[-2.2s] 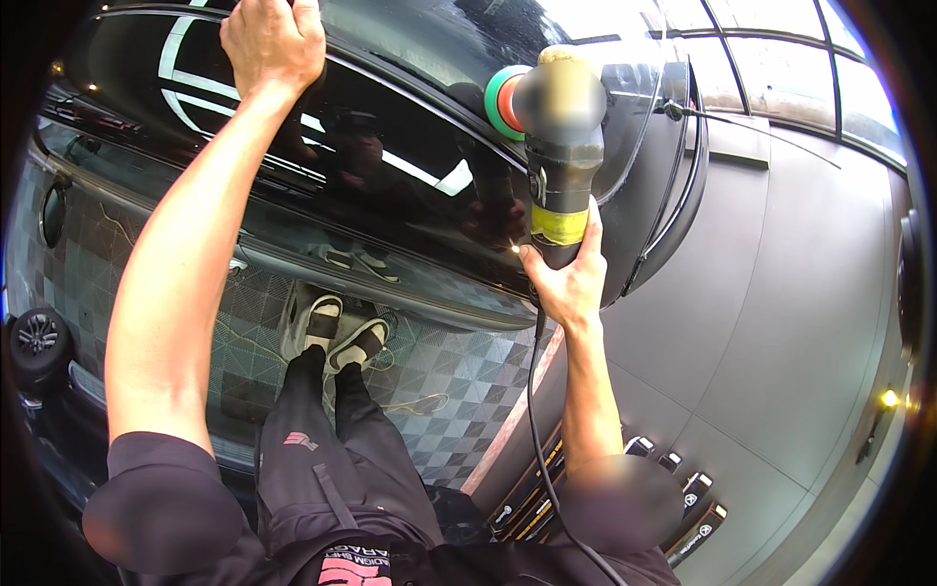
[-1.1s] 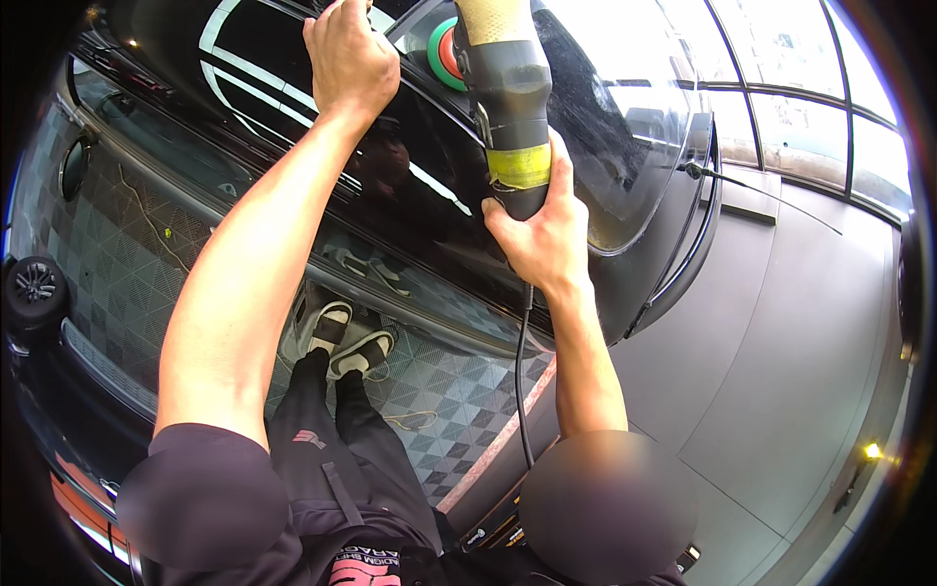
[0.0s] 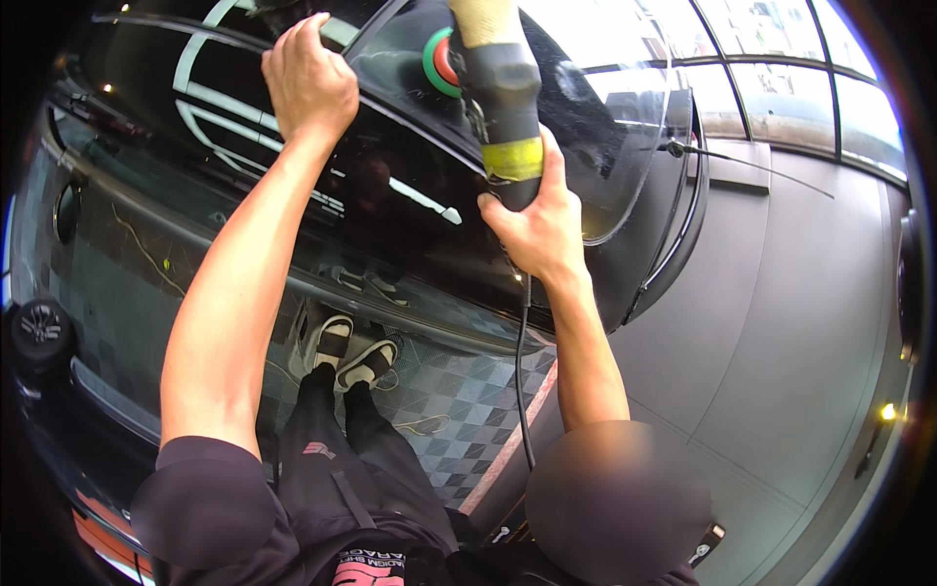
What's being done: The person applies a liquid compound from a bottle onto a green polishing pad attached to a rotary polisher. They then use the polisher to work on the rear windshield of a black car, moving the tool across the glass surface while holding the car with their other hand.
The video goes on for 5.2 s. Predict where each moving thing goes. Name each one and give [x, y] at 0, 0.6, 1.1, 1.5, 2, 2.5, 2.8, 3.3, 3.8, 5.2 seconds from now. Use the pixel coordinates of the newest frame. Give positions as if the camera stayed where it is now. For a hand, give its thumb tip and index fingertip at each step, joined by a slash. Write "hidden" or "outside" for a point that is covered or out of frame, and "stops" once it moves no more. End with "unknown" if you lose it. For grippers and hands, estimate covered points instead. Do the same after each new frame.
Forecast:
black rotary polisher with yellow tape and green pad: [504, 97] [551, 88] [614, 191] [607, 137] [627, 160] [589, 95] [596, 81] [653, 123] [611, 58] [635, 71]
right hand: [489, 200]/[539, 127] [529, 181]/[574, 130] [581, 256]/[617, 222] [570, 205]/[608, 177] [593, 218]/[629, 191] [559, 164]/[598, 135] [566, 146]/[601, 119] [618, 154]/[638, 143] [583, 98]/[616, 84] [608, 107]/[631, 93]

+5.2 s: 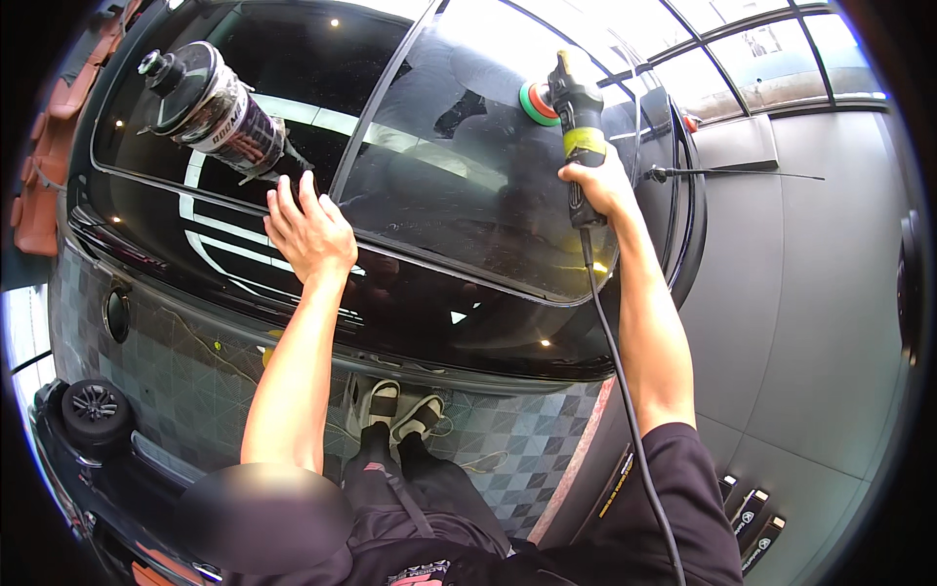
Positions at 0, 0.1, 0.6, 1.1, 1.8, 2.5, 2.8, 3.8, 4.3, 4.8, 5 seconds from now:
black rotary polisher with yellow tape and green pad: [581, 125] [556, 134] [490, 123] [474, 143] [580, 173] [528, 268] [601, 284] [601, 237] [471, 219] [522, 275] [546, 286]
right hand: [561, 174]/[585, 145] [543, 188]/[576, 147] [504, 191]/[528, 130] [494, 212]/[518, 149] [562, 233]/[602, 189] [488, 326]/[520, 286] [571, 323]/[570, 306] [572, 290]/[604, 249] [458, 305]/[504, 244] [506, 346]/[548, 294] [527, 352]/[565, 303]

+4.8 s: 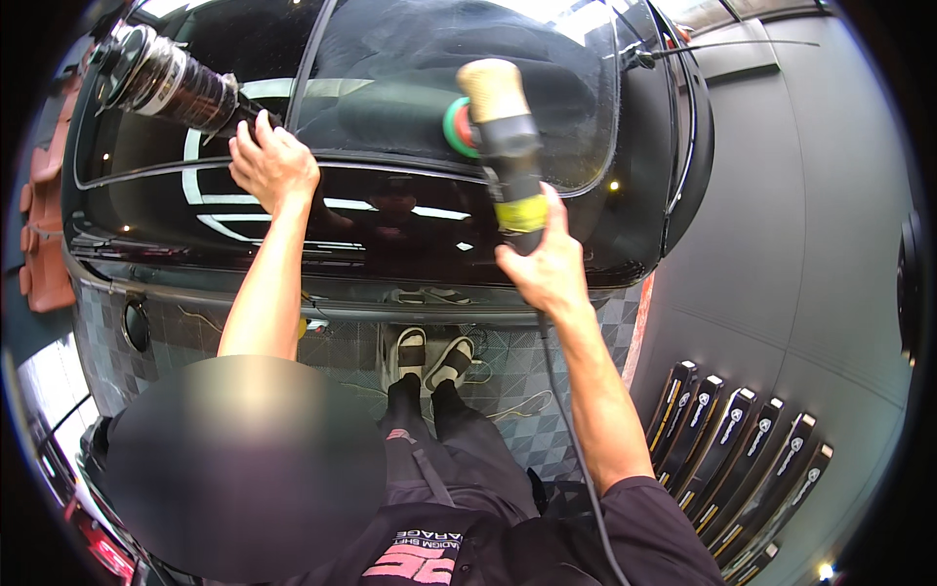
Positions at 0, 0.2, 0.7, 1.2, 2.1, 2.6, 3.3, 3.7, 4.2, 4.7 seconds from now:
black rotary polisher with yellow tape and green pad: [511, 164] [542, 175] [475, 158] [487, 136] outside outside outside [399, 1] [391, 38] [393, 58]
right hand: [508, 247]/[546, 182] [535, 253]/[567, 191] [496, 238]/[509, 167] [500, 217]/[519, 147] [418, 27]/outside [418, 16]/outside [416, 38]/outside [420, 52]/outside [419, 96]/[432, 29] [430, 123]/[436, 48]

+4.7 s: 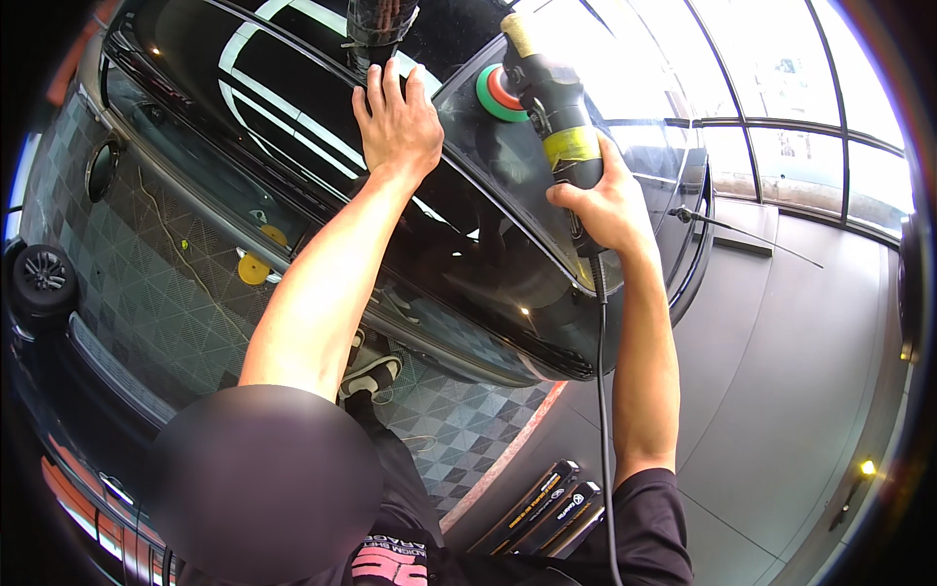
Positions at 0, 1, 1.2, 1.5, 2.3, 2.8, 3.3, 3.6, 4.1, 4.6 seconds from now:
black rotary polisher with yellow tape and green pad: [561, 117] [568, 182] [592, 199] [585, 203] [596, 237] [577, 193] [561, 191] [582, 211] [544, 182] [555, 177]
left hand: [425, 95]/[417, 66] [436, 102]/[427, 74] [511, 251]/[522, 213] [548, 324]/[550, 272] [542, 327]/[549, 292] [604, 237]/[540, 172] [582, 241]/[519, 162] [599, 257]/[540, 184] [578, 220]/[493, 166] [585, 213]/[502, 166]
right hand: [559, 191]/[590, 132] [530, 237]/[581, 209] [566, 222]/[595, 209] [554, 224]/[588, 214] [551, 262]/[591, 244] [540, 273]/[603, 237] [515, 274]/[570, 233] [541, 280]/[585, 245] [533, 259]/[574, 214] [549, 248]/[586, 205]

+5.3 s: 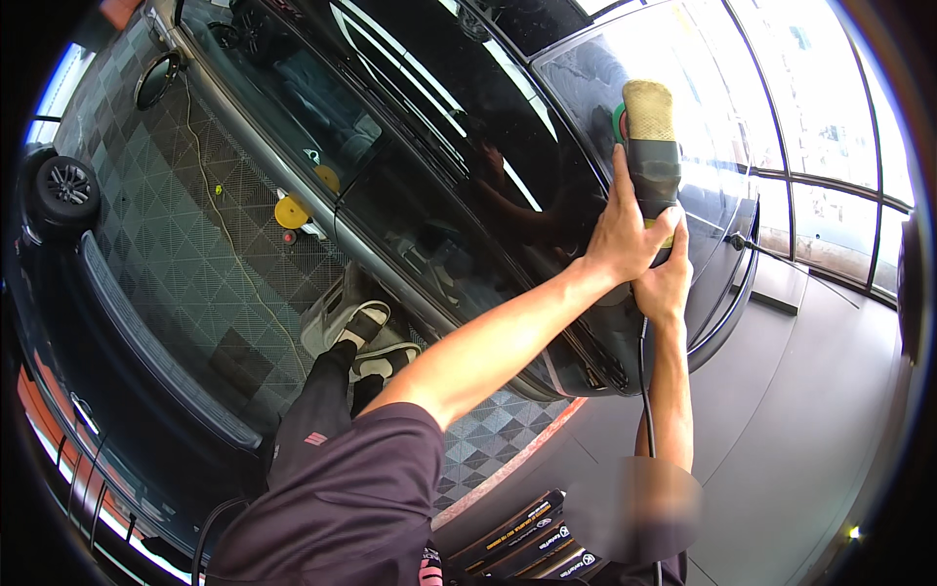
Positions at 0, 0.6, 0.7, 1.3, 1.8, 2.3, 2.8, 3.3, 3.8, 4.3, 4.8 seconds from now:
black rotary polisher with yellow tape and green pad: [654, 171] [668, 187] [658, 188] [644, 154] [617, 144] [610, 126] [600, 120] [636, 143] [650, 208] [602, 145] [657, 266]
left hand: [668, 211]/[613, 151] [485, 60]/[446, 25] [481, 64]/[444, 28] unknown
right hand: [632, 243]/[675, 207] [636, 243]/[660, 204] [626, 253]/[652, 209] [609, 231]/[641, 184] [593, 230]/[635, 174] [585, 213]/[628, 159] [581, 209]/[626, 151] [602, 221]/[646, 176] [598, 264]/[644, 233] [547, 221]/[600, 192] [598, 302]/[641, 288]

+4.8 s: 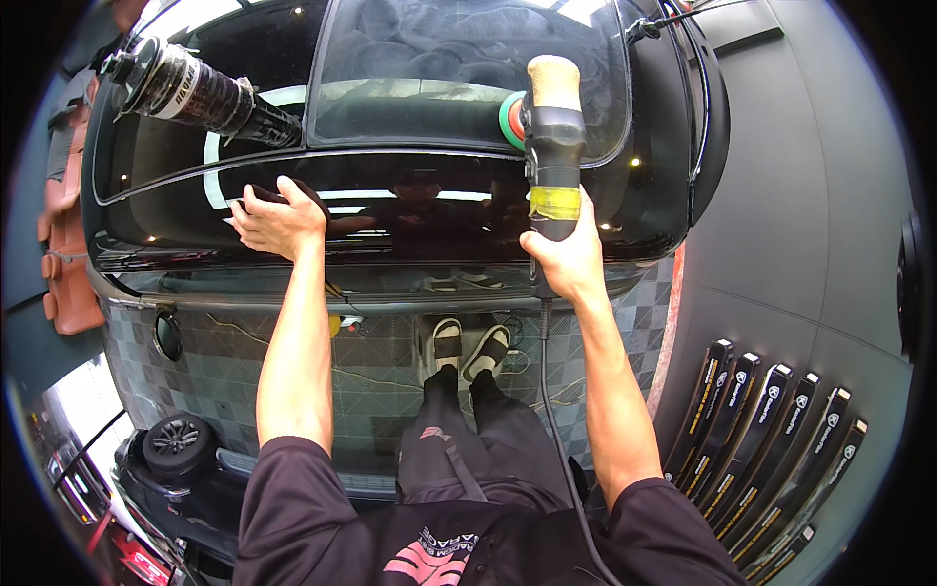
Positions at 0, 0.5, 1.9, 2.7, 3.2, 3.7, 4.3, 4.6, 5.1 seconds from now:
black rotary polisher with yellow tape and green pad: [555, 154] [503, 143] [573, 151] [595, 81] outside outside outside outside outside
left hand: [284, 178]/[245, 187] [277, 178]/[241, 188] [467, 149]/[430, 120] [472, 167]/[443, 134] [481, 183]/[452, 146] unknown
right hand: [525, 236]/[564, 180] [494, 233]/[531, 171] [558, 231]/[586, 183] [577, 121]/[604, 109] [576, 10]/[582, 22] outside/[588, 3] outside outside outside

